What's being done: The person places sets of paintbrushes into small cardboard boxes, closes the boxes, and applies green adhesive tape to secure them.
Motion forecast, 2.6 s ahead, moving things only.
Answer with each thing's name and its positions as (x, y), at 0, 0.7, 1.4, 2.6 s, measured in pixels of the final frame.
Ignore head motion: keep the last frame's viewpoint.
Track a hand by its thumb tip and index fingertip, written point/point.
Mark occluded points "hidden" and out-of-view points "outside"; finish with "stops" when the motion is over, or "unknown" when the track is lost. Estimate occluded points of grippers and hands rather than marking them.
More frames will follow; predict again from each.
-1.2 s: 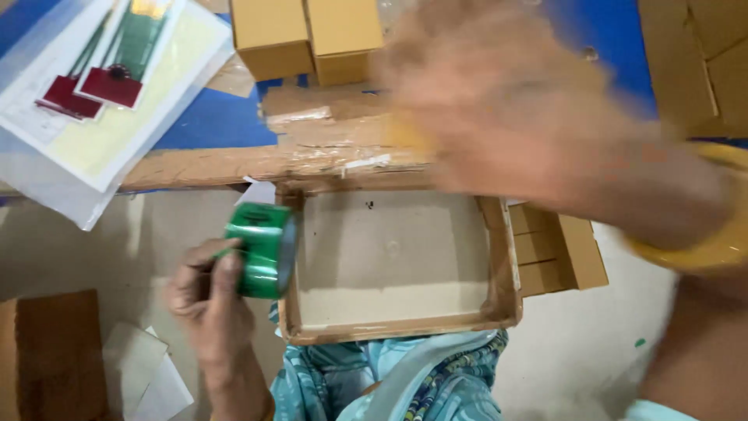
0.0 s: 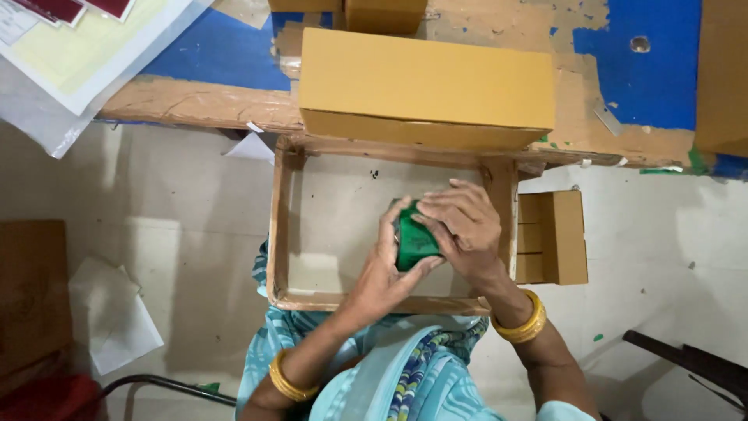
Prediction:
green adhesive tape roll: (417, 237) (420, 250) (409, 208) (408, 193)
long yellow-brown cardboard box: (425, 89) (425, 89) (425, 89) (424, 109)
left hand: (434, 258)/(402, 196) (430, 258)/(435, 239) (418, 211)/(422, 201) (415, 185)/(423, 178)
right hand: (422, 217)/(424, 207) (451, 72)/(457, 65) (471, 162)/(426, 65) (447, 174)/(427, 78)

